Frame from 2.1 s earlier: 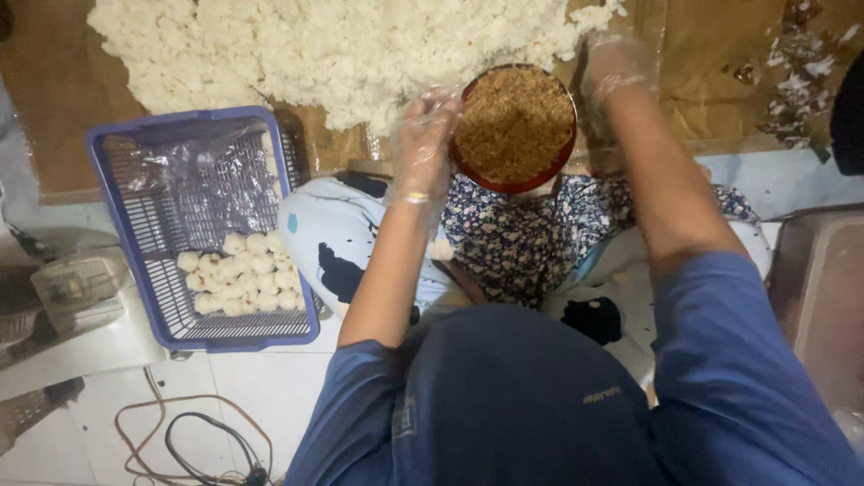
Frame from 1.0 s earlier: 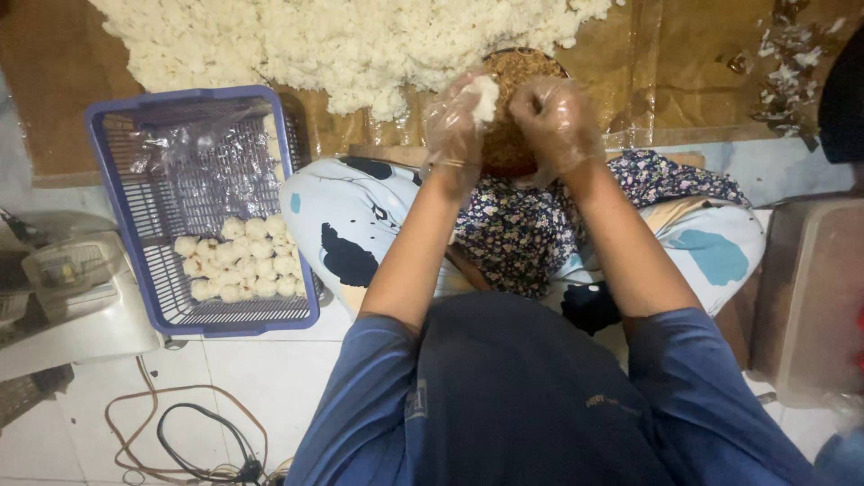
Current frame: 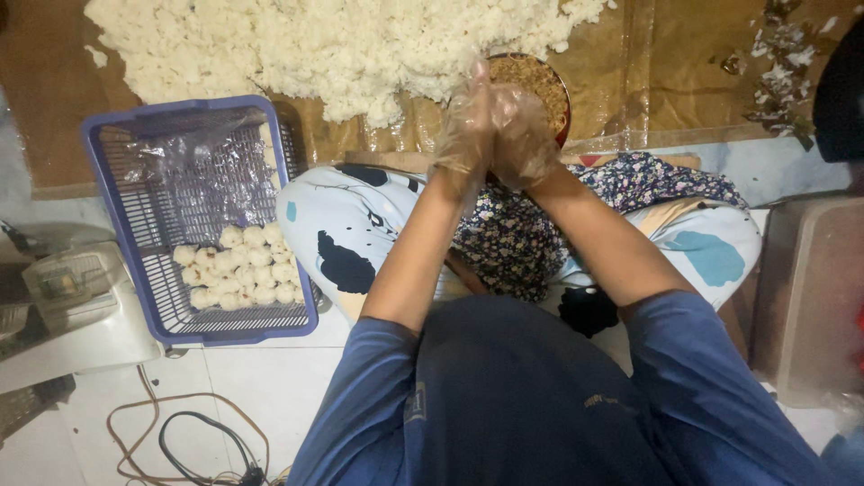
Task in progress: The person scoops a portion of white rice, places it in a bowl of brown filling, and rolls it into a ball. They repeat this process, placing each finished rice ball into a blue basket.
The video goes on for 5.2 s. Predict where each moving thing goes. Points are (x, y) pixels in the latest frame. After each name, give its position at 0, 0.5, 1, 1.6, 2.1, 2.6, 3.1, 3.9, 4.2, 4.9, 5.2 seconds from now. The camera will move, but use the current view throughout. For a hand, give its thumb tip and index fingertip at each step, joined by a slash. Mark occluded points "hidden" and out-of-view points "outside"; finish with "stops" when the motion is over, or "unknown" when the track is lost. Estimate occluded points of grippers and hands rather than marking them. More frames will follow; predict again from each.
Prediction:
stuffed white rice ball: (486, 86) (480, 71) (507, 110) (352, 178) (213, 238) stops
stuffed white rice ball: hidden hidden hidden hidden hidden (547, 47) (461, 101) (487, 97) (491, 93) (485, 83) (482, 78)
left hand: (477, 88)/(481, 78) (476, 71)/(490, 67) (496, 111)/(495, 70) (214, 204)/(201, 209) (233, 105)/(208, 103) (486, 49)/(503, 50) (448, 74)/(463, 76) (465, 82)/(488, 79) (462, 70)/(488, 66) (503, 82)/(505, 71) (457, 71)/(485, 66)
right hand: (473, 102)/(468, 94) (500, 73)/(490, 48) (557, 42)/(568, 25) (592, 58)/(603, 36) (586, 65)/(591, 50) (565, 49)/(557, 33) (488, 99)/(495, 92) (493, 95)/(493, 92) (520, 85)/(508, 76) (510, 69)/(493, 85) (500, 84)/(499, 52)

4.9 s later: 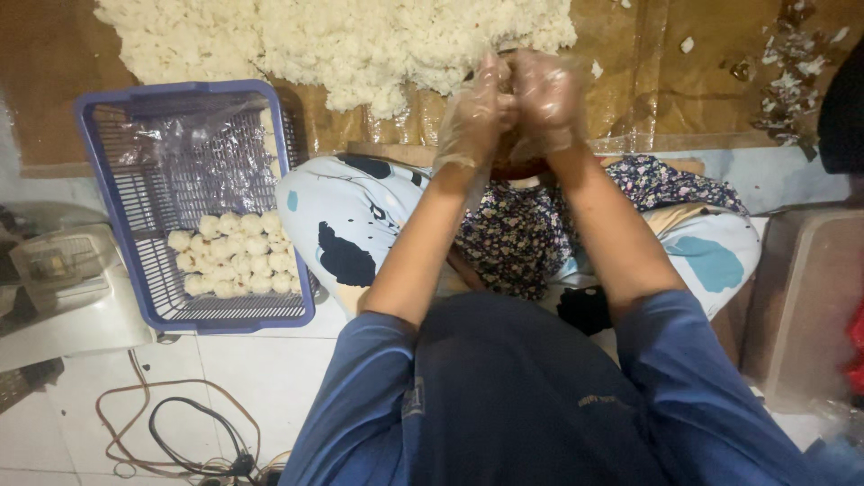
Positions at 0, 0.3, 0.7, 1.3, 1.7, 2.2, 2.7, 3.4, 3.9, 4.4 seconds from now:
stuffed white rice ball: (494, 79) (492, 74) hidden hidden hidden hidden (190, 227) stops
left hand: (511, 78)/(512, 67) (465, 65)/(493, 60) (501, 52)/(505, 52) (501, 69)/(518, 58) (443, 71)/(440, 59) (226, 202)/(201, 205) (303, 128)/(383, 92) (449, 126)/(501, 131) (475, 133)/(509, 131) (466, 149)/(521, 134)
right hand: (518, 65)/(500, 81) (509, 81)/(508, 48) (493, 88)/(494, 98) (508, 86)/(506, 72) (537, 72)/(542, 62) (623, 53)/(630, 30) (563, 50)/(546, 48) (524, 147)/(526, 148) (517, 118)/(517, 114) (522, 125)/(518, 101)

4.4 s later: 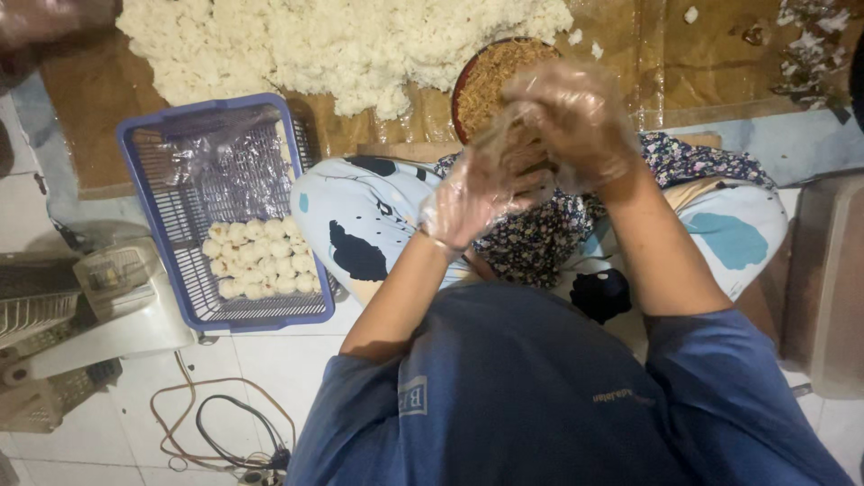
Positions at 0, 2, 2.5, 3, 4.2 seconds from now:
right hand: (517, 111)/(509, 87) (711, 47)/(701, 52) (697, 45)/(685, 64) (698, 56)/(697, 45) (633, 52)/(654, 32)

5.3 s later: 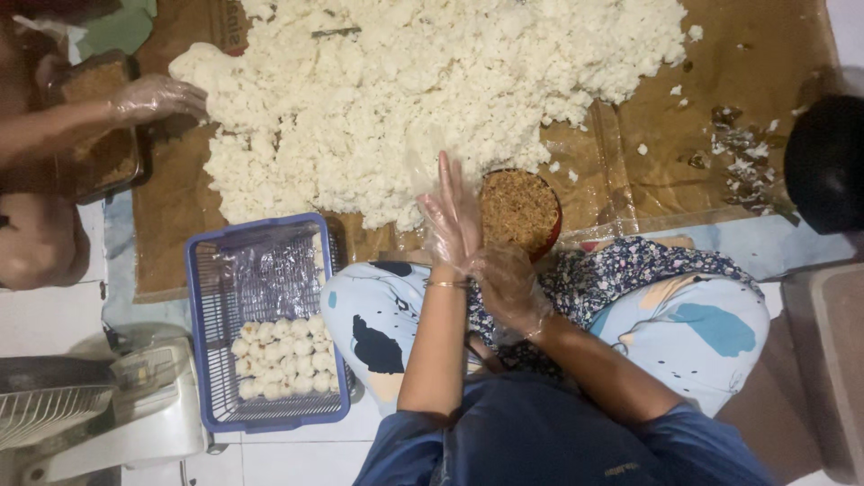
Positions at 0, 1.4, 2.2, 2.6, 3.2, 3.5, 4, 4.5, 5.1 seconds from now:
left hand: (414, 198)/(439, 159) (435, 198)/(439, 195) (463, 210)/(454, 205) (456, 208)/(452, 203) (472, 168)/(501, 165) (469, 191)/(476, 182) (478, 193)/(481, 190) (451, 190)/(488, 176) (463, 190)/(480, 182)
right hand: (479, 271)/(465, 270) (551, 151)/(548, 143) (562, 163)/(564, 150) (516, 155)/(522, 147) (485, 202)/(488, 184) (509, 196)/(513, 185) (526, 207)/(522, 205) (497, 193)/(495, 184) (521, 203)/(520, 207)

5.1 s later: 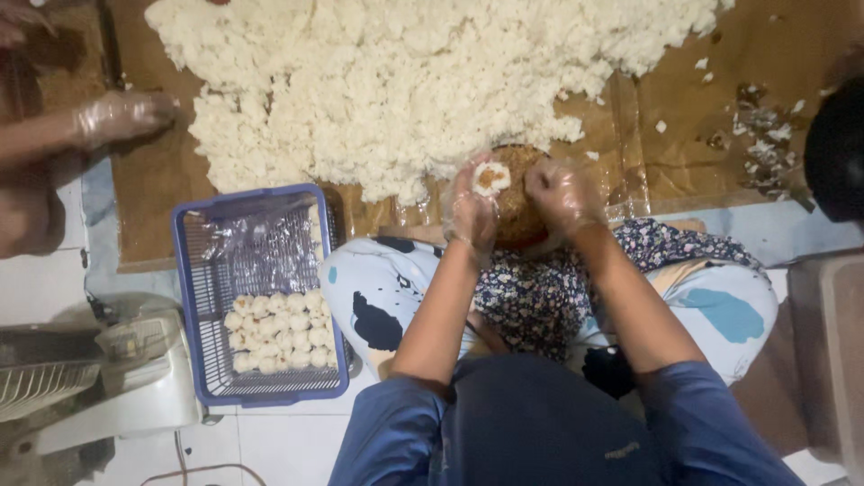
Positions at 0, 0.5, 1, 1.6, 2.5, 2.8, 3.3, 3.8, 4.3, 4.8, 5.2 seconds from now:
stuffed white rice ball: (491, 178) (501, 183) hidden hidden hidden (256, 274) (250, 249) (245, 262) (238, 278) (231, 297) (231, 297)
left hand: (468, 165)/(486, 156) (486, 157)/(502, 158) (491, 162)/(503, 173) (495, 165)/(498, 148) (284, 263)/(278, 268) (234, 301)/(236, 303) (248, 270)/(248, 253) (262, 276)/(263, 269) (258, 254)/(250, 244) (452, 163)/(454, 152) (481, 152)/(493, 149)
right hand: (528, 181)/(528, 185) (511, 177)/(504, 172) (504, 159)/(501, 159) (498, 178)/(490, 171) (576, 132)/(591, 120) (598, 132)/(607, 123) (591, 139)/(602, 124) (603, 151)/(611, 129) (586, 161)/(586, 134) (557, 136)/(566, 112) (549, 147)/(537, 143)

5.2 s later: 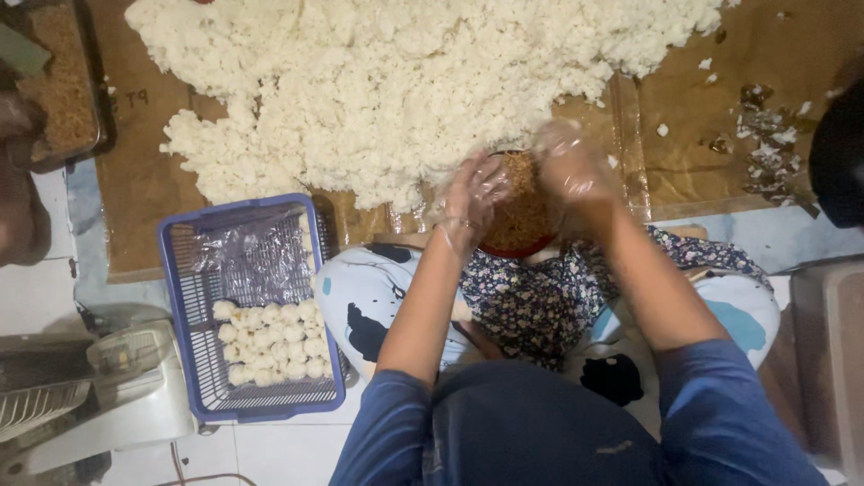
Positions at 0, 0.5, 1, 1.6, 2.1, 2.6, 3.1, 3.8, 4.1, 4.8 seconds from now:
stuffed white rice ball: hidden (478, 187) (488, 183) (483, 178) (493, 167) (503, 156) hidden hidden hidden hidden
left hand: (477, 156)/(490, 152) (463, 164)/(478, 162) (479, 168)/(468, 157) (469, 175)/(476, 167) (465, 153)/(510, 164) (483, 152)/(500, 163) (493, 165)/(491, 160) (455, 189)/(450, 194) (464, 197)/(456, 201) (471, 204)/(466, 200)
right hand: (548, 151)/(535, 147) (492, 180)/(491, 167) (510, 184)/(508, 184) (519, 177)/(514, 171) (477, 194)/(468, 175) (505, 160)/(500, 144) (491, 202)/(479, 184) (460, 134)/(465, 109) (473, 136)/(479, 115) (537, 136)/(543, 120)

